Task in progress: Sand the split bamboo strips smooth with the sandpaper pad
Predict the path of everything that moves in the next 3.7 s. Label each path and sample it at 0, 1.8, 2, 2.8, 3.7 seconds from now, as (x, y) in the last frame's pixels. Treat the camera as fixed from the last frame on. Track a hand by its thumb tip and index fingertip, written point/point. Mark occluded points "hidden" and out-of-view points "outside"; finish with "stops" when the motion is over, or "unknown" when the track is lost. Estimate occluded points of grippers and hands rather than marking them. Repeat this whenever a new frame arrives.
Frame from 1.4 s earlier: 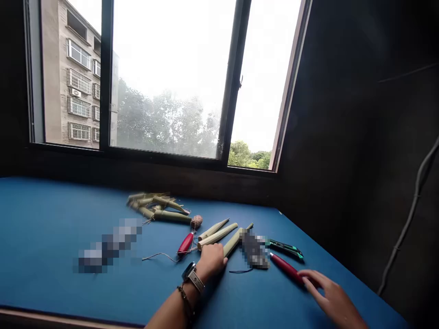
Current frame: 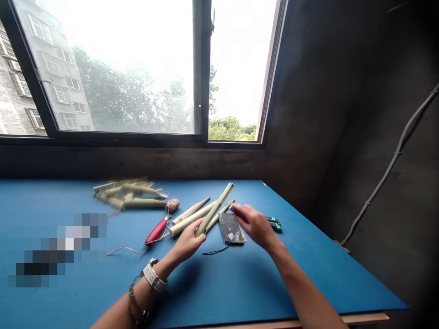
wide split bamboo strip: (215, 209) (198, 215) (201, 215) (214, 228) (216, 245)
dark sandpaper pad: (232, 228) (242, 207) (194, 227) (222, 207) (212, 277)
left hand: (205, 235)/(212, 218) (196, 212)/(203, 208) (200, 217)/(207, 219) (212, 228)/(220, 228) (212, 246)/(220, 244)
right hand: (233, 218)/(228, 207) (249, 215)/(238, 201) (223, 223)/(201, 221) (235, 223)/(214, 220) (251, 253)/(223, 254)

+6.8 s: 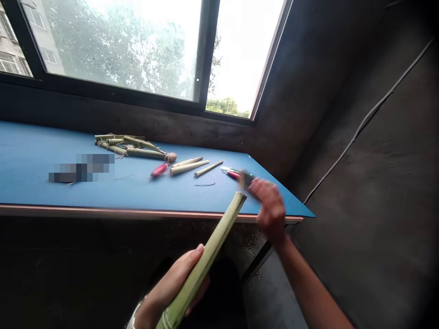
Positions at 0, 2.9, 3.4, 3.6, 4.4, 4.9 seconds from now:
wide split bamboo strip: (204, 261) (219, 244) (219, 228) (226, 222) (215, 230) (203, 231)
dark sandpaper pad: (250, 186) (237, 196) stops
left hand: (203, 247)/(208, 277) (221, 286)/(221, 253) (212, 266)/(210, 265) (201, 256)/(204, 264) (170, 249)/(182, 244) (159, 248)/(167, 245)
right hand: (269, 206)/(251, 192) (221, 244)/(220, 237) (220, 209)/(220, 214) (211, 230)/(214, 229) (270, 200)/(255, 204) (241, 202)/(236, 199)

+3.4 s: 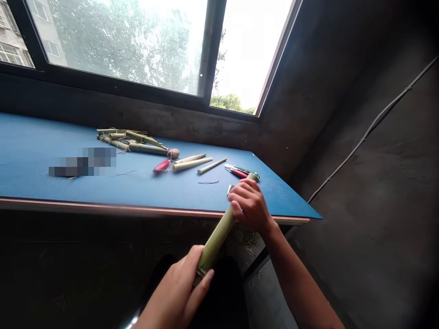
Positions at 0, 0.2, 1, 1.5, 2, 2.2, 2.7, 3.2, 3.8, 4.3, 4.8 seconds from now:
wide split bamboo strip: (223, 228) (231, 221) (222, 229) (208, 229) (195, 238) (193, 238) (188, 230) (171, 214) (187, 212) (187, 221) (184, 221)
dark sandpaper pad: (237, 194) (237, 194) (237, 194) (237, 194) (237, 194) (237, 194) (237, 194) (237, 194) (239, 208) (206, 223) (185, 237)
left hand: (215, 268)/(214, 267) (204, 257)/(206, 266) (171, 248)/(184, 243) (160, 247)/(169, 244) (158, 252)/(172, 248) (157, 251)/(170, 246) (149, 246)/(162, 241) (143, 240)/(145, 238) (182, 243)/(192, 246) (175, 239)/(179, 263) (167, 249)/(173, 244)
right hand: (225, 208)/(224, 213) (215, 230)/(218, 229) (279, 201)/(263, 204) (247, 202)/(243, 198) (218, 221)/(213, 221) (222, 221)/(217, 223) (268, 205)/(268, 204) (237, 202)/(235, 184) (236, 215)/(235, 202) (218, 230)/(201, 217) (195, 238)/(177, 235)

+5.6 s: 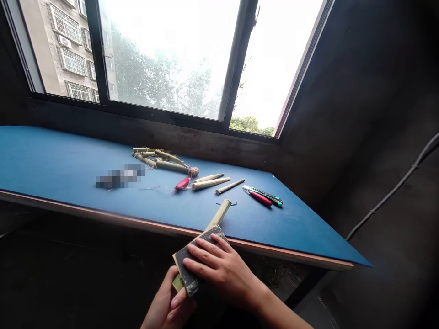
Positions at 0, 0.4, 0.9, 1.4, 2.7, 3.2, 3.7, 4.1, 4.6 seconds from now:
wide split bamboo strip: (203, 244) (203, 245) (198, 248) hidden (207, 192) stops
narrow split bamboo strip: (230, 186) (230, 186) (230, 186) (232, 186) (203, 224) (191, 229) (202, 225) (208, 253) (215, 257)
dark sandpaper pad: (200, 259) (212, 237) (261, 195) (262, 212) (253, 208) (257, 200) (209, 247) (216, 239) (251, 203)
left hand: (187, 262)/(173, 297) (190, 263)/(183, 288) (182, 263)/(187, 267) unknown
right hand: (203, 268)/(187, 259) (215, 244)/(200, 234) (260, 204)/(250, 192) (223, 187)/(222, 187) (244, 210)/(242, 194) (257, 203)/(253, 193) (216, 257)/(195, 251) (224, 255)/(204, 249) (243, 234)/(221, 221)

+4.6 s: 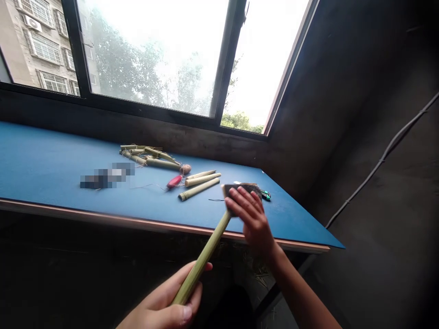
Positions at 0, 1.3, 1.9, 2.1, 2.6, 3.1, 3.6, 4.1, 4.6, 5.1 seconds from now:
narrow split bamboo strip: (208, 250) (214, 248) (221, 259) (224, 258) (213, 237) (218, 253) (211, 254) (211, 257) (216, 263) (202, 251)
dark sandpaper pad: (242, 198) (211, 250) (251, 218) (239, 233) (282, 208) (243, 219) (217, 246) (226, 237) (233, 244) (261, 222)
left hand: (193, 307)/(209, 267) (206, 300)/(211, 287) (211, 309)/(215, 296) (214, 314)/(217, 299) (189, 288)/(208, 284) (198, 275)/(211, 276) (191, 273)/(199, 292) (189, 276)/(199, 296) (194, 282)/(215, 292) (202, 288)/(210, 296)
right hand: (234, 228)/(214, 217) (232, 256)/(212, 249) (250, 247)/(230, 235) (245, 257)/(225, 248) (287, 217)/(277, 199) (237, 245)/(219, 233) (224, 266)/(207, 256) (223, 265)/(206, 255) (232, 262)/(215, 246) (269, 236)/(255, 220)

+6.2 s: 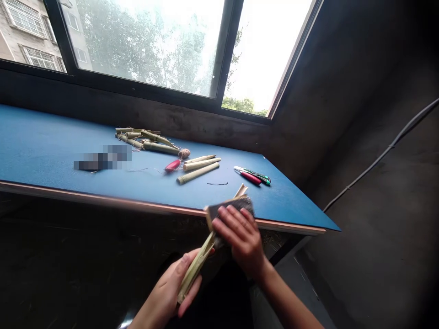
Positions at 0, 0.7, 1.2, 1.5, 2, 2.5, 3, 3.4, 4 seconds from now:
narrow split bamboo strip: (211, 244) (209, 247) (212, 240) (214, 245) (213, 234) (209, 236) (211, 220) (204, 234) (205, 238)
dark sandpaper pad: (230, 218) (236, 216) (208, 255) (224, 231) (286, 195) (210, 236) (273, 207) (208, 227) (225, 221)
left hand: (195, 251)/(210, 254) (192, 255)/(209, 264) (207, 295)/(210, 262) (207, 313)/(217, 272) (195, 251)/(212, 261) (187, 250)/(210, 260) (179, 249)/(206, 257) (173, 249)/(204, 259) (175, 243)/(204, 259)
right hand: (229, 235)/(211, 225) (237, 232)/(219, 220) (221, 259)/(202, 251) (236, 244)/(217, 233) (293, 213)/(279, 194) (222, 245)/(205, 235) (277, 223)/(269, 206) (216, 240)/(199, 231) (216, 252)/(200, 241)

